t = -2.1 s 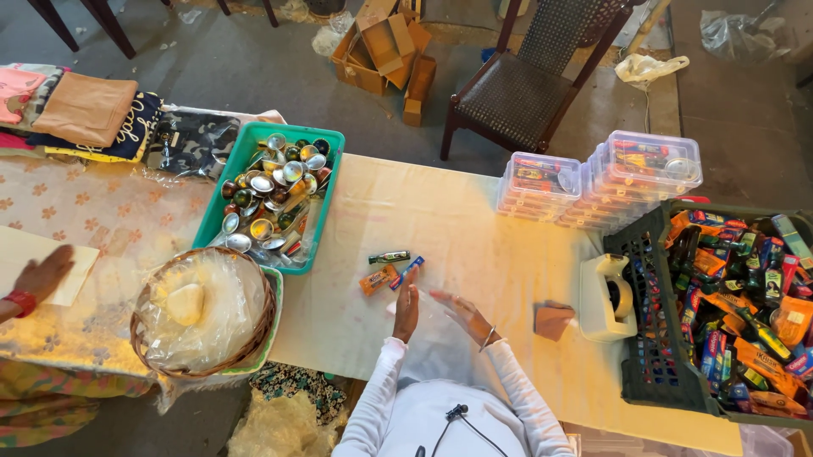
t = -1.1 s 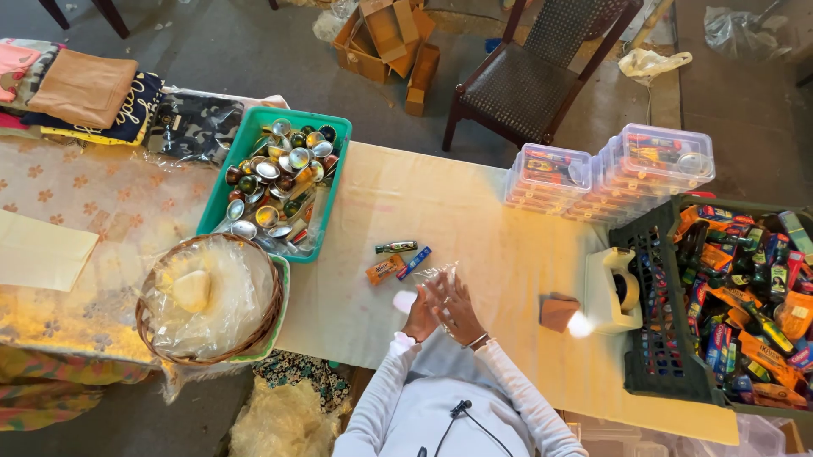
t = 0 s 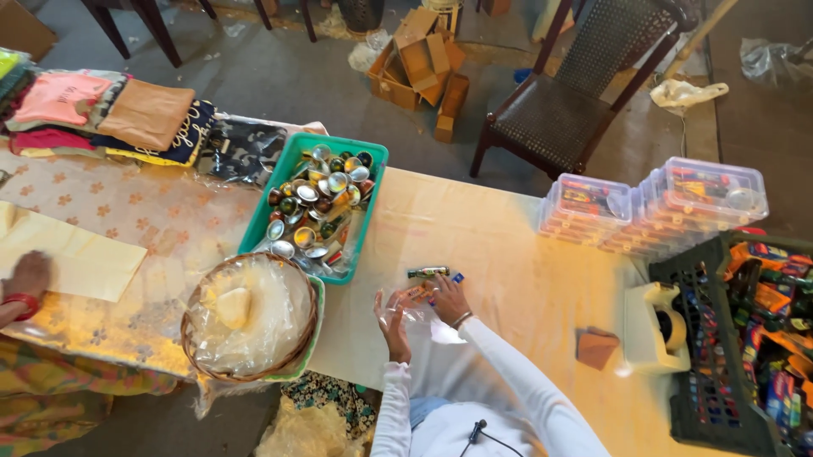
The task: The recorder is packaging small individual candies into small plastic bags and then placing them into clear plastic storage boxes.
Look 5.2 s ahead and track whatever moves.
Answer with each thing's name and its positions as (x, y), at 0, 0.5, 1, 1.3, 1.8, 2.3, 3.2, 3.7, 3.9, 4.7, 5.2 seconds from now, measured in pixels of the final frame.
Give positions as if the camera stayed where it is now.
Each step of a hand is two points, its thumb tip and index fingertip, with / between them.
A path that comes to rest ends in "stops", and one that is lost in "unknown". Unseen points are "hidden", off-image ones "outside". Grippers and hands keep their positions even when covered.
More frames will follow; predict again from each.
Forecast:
small clear plastic bag: (406, 311) (405, 304) (430, 303) (435, 289) (446, 298) (445, 298) (459, 291) (484, 303) (492, 303) (502, 317) (495, 322)
small blue and red carton: (455, 279) (466, 278) (516, 294) (528, 304) (514, 304) (503, 310) (499, 301) (494, 303) (497, 303) (512, 300) (496, 306)
small dark green bottle: (427, 272) (433, 281) (485, 302) (508, 295) stops
small orange packet: (417, 292) (424, 299) (486, 312) (510, 318) stops
left hand: (398, 287)/(381, 270) (400, 279)/(386, 266) (422, 291)/(424, 279) (416, 275)/(426, 269) (415, 288)/(428, 283) (420, 288)/(435, 279) (438, 284)/(452, 268) (437, 288)/(467, 273) (473, 302)/(475, 287) (473, 320)/(464, 295) (480, 313)/(468, 290)
right hand: (435, 303)/(430, 283) (442, 303)/(436, 290) (498, 312)/(498, 304) (523, 320)/(529, 305) (526, 310)/(525, 301) (516, 314)/(513, 306) (501, 313)/(516, 302) (499, 317)/(512, 305) (505, 317)/(518, 303) (519, 314)/(532, 302) (507, 315)/(521, 302)

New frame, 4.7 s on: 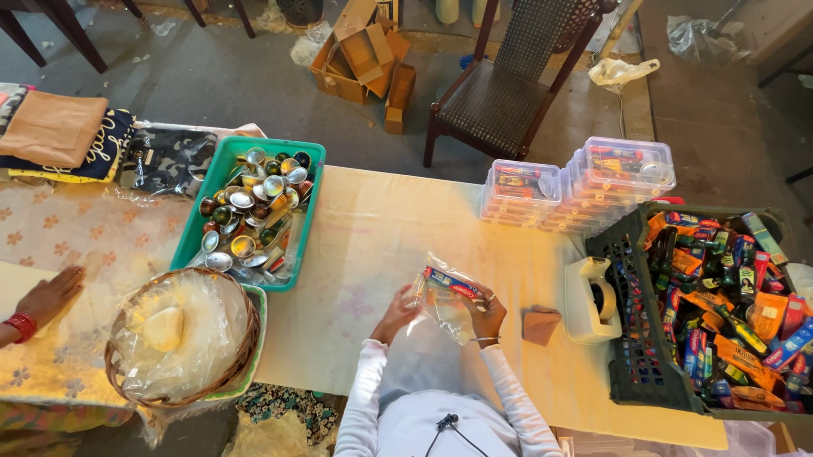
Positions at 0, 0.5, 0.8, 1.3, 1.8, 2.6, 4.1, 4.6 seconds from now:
small clear plastic bag: (447, 301) (439, 307) (440, 301) (439, 307) (421, 288) (412, 286) (424, 294) (414, 295)
small blue and red carton: (453, 283) (438, 290) (441, 287) (435, 288) (406, 277) (401, 279) (417, 281) (406, 281)
small dark green bottle: (446, 278) (446, 278) (446, 278) (446, 278) (446, 278) (466, 278) (422, 292) (409, 291)
left hand: (420, 307)/(411, 284) (425, 299)/(413, 278) (431, 296)/(420, 275) (425, 300)/(420, 290) (393, 286)/(392, 285) (389, 288)/(390, 287) (413, 296)/(409, 289) (405, 296)/(399, 289)
right hand: (462, 295)/(473, 282) (449, 298)/(460, 284) (452, 297)/(468, 285) (462, 295)/(467, 289) (459, 293)/(460, 288) (452, 286)/(463, 276) (457, 281)/(453, 283) (439, 304)/(440, 290)

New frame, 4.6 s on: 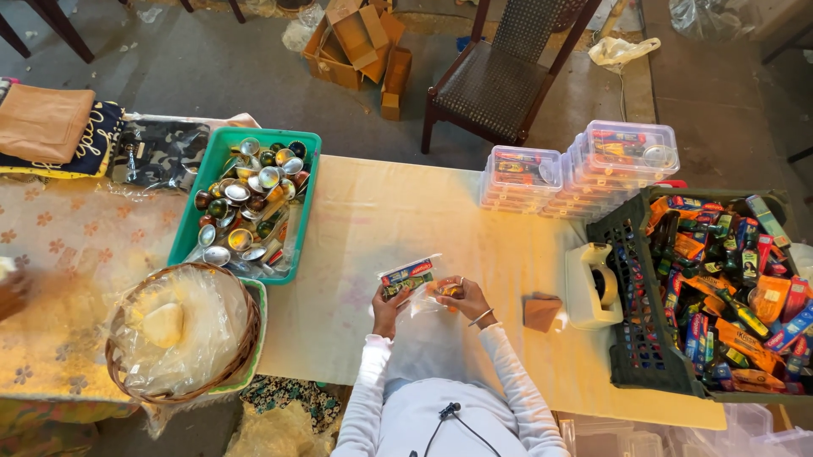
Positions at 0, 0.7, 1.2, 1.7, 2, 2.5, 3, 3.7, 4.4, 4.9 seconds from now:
small clear plastic bag: (414, 286) (403, 277) (408, 279) (415, 282) (423, 285) (424, 289) (428, 290) (440, 309) (454, 294) (444, 298)
small blue and red carton: (406, 272) (393, 268) (397, 270) (406, 272) (416, 274) (420, 275) (420, 274) (463, 305) (473, 293) (466, 295)
small dark green bottle: (409, 283) (399, 278) (401, 282) (410, 284) (416, 286) (420, 287) (419, 285) (449, 309) (454, 298) (450, 295)
small orange packet: (443, 291) (442, 292) (480, 267) (456, 285) (441, 293) (429, 302) (419, 303) (427, 313) (439, 289) (430, 299)
left hand: (405, 287)/(399, 281) (395, 284)/(392, 280) (396, 286)/(394, 283) (404, 287)/(400, 283) (415, 295)/(408, 283) (419, 301)/(410, 280) (416, 299)/(411, 284) (421, 302)/(431, 312) (418, 290)/(416, 277) (427, 308)/(416, 291)
right hand: (440, 295)/(440, 281) (447, 304)/(456, 291) (487, 270)/(493, 270) (472, 274)/(473, 273) (453, 285)/(459, 280) (448, 298)/(449, 290) (462, 282)/(462, 275) (448, 319)/(441, 305) (458, 305)/(459, 292) (448, 305)/(451, 294)

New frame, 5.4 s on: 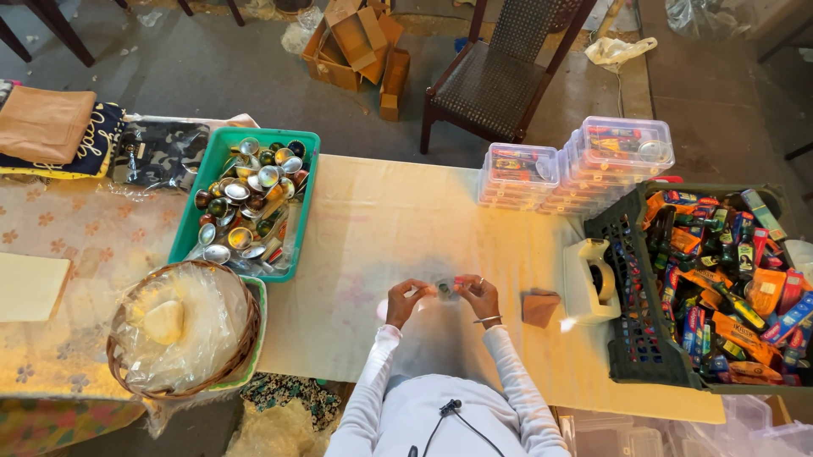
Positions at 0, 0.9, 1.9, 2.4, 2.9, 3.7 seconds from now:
left hand: (428, 288)/(426, 286) (416, 283)/(416, 279) (410, 279)/(407, 282) (410, 282)/(405, 277) (413, 281)/(411, 278) (426, 303)/(425, 304)
right hand: (454, 287)/(456, 278) (465, 278)/(470, 275) (462, 285)/(458, 281) (464, 284)/(459, 280) (459, 286)/(463, 282) (474, 306)/(476, 307)

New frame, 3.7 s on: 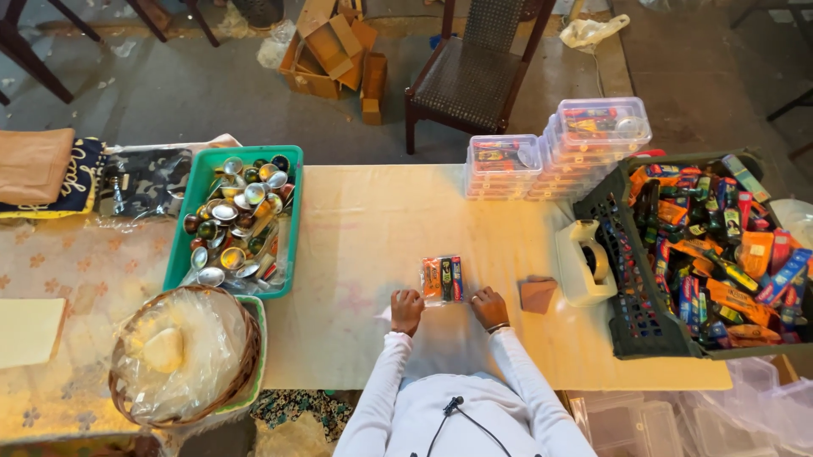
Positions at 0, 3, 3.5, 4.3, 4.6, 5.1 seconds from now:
small orange packet: (432, 279) (433, 272) (414, 283) (438, 286) stops
clear plastic hinged box: hidden hidden (528, 243) (443, 271) (455, 290) (444, 274)
left hand: (422, 302)/(421, 302) (437, 311)/(427, 295) (438, 270)/(444, 262) (437, 285)/(432, 260) (437, 272)/(425, 266) (418, 265)/(434, 256)

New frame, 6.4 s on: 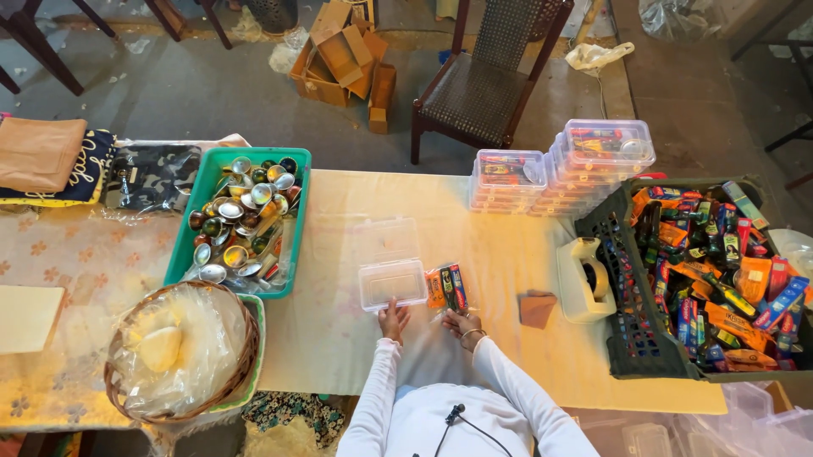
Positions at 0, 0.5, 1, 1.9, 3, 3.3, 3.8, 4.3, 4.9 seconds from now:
small clear plastic bag: (446, 289) (466, 283) (487, 270) (443, 291) (431, 292) (428, 290) (444, 289) stops
small blue and red carton: (459, 287) (480, 271) (491, 257) (444, 277) (432, 282) (432, 281) (442, 282) (438, 285) (436, 287)
small dark green bottle: (447, 288) (470, 278) (482, 264) (442, 288) (430, 291) (430, 290) (438, 292) stops
small orange packet: (434, 291) (458, 289) (469, 273) (435, 303) (430, 305) (426, 304) (435, 305) stops
clear plastic hinged box: (393, 283) (395, 281) (437, 281) (440, 289) (434, 293) stops
left hand: (392, 295)/(392, 297) (398, 294)/(395, 297) (419, 292)/(416, 298) (412, 307)/(409, 303) (414, 304)/(409, 281) (414, 305)/(412, 280) (418, 292)/(431, 275) (415, 303)/(413, 275) (425, 307)/(413, 276)
right hand: (448, 308)/(450, 311) (485, 292)/(487, 294) (496, 281)/(497, 284) (464, 296)/(466, 296) (447, 311)/(440, 284) (445, 312)/(439, 284) (449, 311)/(447, 283) (459, 303)/(454, 284) (447, 309)/(447, 284)

